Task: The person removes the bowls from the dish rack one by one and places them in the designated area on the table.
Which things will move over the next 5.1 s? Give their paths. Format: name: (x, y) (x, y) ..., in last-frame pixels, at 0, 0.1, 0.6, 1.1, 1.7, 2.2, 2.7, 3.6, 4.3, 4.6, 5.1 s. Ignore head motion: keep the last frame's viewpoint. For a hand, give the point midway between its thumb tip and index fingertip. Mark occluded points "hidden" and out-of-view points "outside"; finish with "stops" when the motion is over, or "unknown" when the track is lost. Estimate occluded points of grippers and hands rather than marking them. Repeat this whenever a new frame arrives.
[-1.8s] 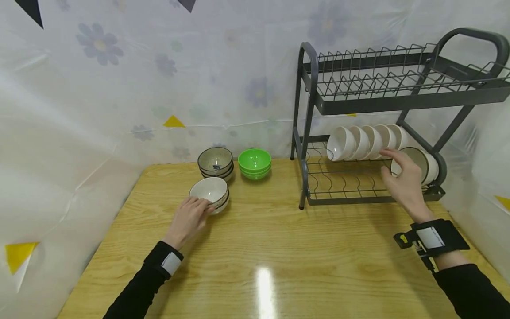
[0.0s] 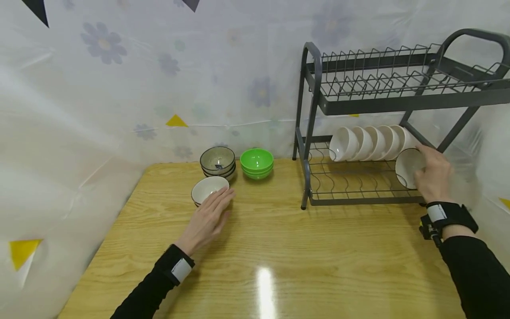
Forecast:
cream bowl with dark rim: (410, 167) (409, 167) (411, 161) (407, 166) (376, 181) (350, 193) (323, 207) (291, 221) (281, 219) (281, 219) (273, 212)
left hand: (234, 202) (234, 202) (234, 203) (238, 203) (246, 205) (251, 206) (263, 211) (289, 236) (280, 246) (278, 244) (270, 236)
right hand: (424, 155) (421, 154) (429, 149) (431, 158) (383, 170) (354, 180) (324, 192) (287, 204) (284, 205) (284, 203) (286, 192)

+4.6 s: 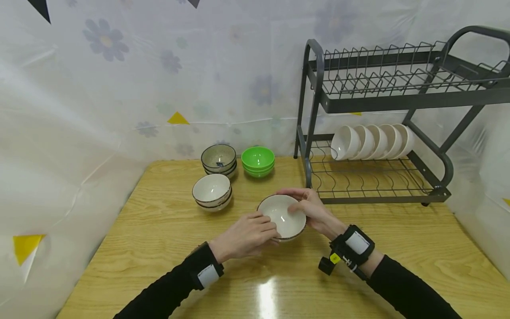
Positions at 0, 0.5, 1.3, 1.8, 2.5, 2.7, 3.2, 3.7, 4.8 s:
cream bowl with dark rim: (281, 217) (274, 210) (238, 186) (222, 179) (212, 179) (212, 179) (211, 182) stops
left hand: (278, 242) (270, 235) (242, 209) (231, 200) (222, 196) (221, 197) (220, 200) (223, 199) (234, 199)
right hand: (285, 202) (287, 191) (294, 190) (294, 190) (296, 192) (295, 193) (295, 195) (296, 195) (326, 169)

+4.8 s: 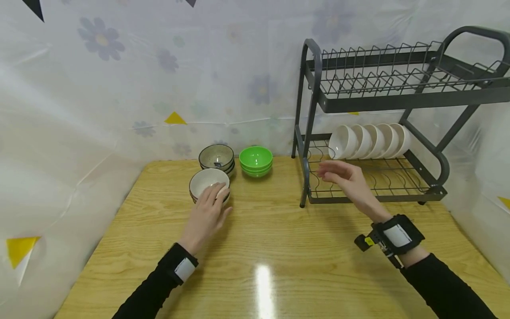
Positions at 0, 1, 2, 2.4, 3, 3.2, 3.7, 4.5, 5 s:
plain white bowl: (342, 143) (342, 143) (336, 143) (334, 144) (336, 132) (337, 135) (337, 140) (340, 149) (343, 162)
left hand: (232, 199) (257, 214) (268, 220) (267, 221) (266, 222) (267, 223) (269, 223) (272, 222) (273, 218)
right hand: (324, 169) (353, 132) (343, 128) (337, 138) (336, 131) (339, 130) (346, 130) (355, 136) (354, 147)

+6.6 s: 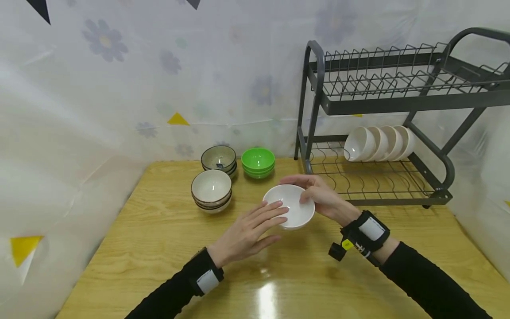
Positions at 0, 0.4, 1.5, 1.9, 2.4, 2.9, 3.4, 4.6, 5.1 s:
plain white bowl: (289, 206) (284, 208) (267, 196) (265, 194) (264, 191) stops
left hand: (286, 230) (283, 229) (267, 216) (265, 213) (265, 209) (263, 208) (263, 208) (266, 208) (270, 207)
right hand: (292, 192) (287, 194) (297, 186) (300, 190) (304, 190) (307, 193) (308, 193) (343, 167) (369, 139)

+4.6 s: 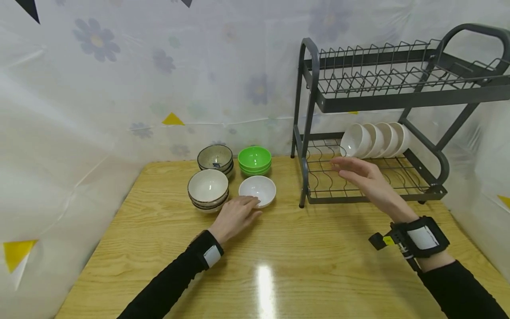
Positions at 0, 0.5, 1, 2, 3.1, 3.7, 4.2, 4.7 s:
plain white bowl: (355, 141) (355, 141) (351, 141) (349, 141) (351, 134) (352, 140) (349, 146) (347, 151)
right hand: (339, 165) (364, 136) (365, 130) (362, 136) (366, 125) (372, 134) (369, 140) (366, 146)

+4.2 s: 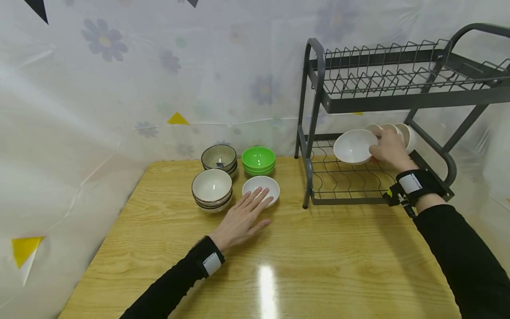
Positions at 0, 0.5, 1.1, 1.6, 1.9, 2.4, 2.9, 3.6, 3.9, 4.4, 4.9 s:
plain white bowl: (355, 147) (352, 152) (342, 159) (328, 169) (317, 179) (303, 189) (293, 200) (284, 198) (277, 195) (267, 190) (263, 187)
right hand: (375, 141) (371, 147) (358, 153) (341, 164) (330, 172) (315, 181) (304, 190) (305, 180) (308, 178) (312, 178) (314, 179)

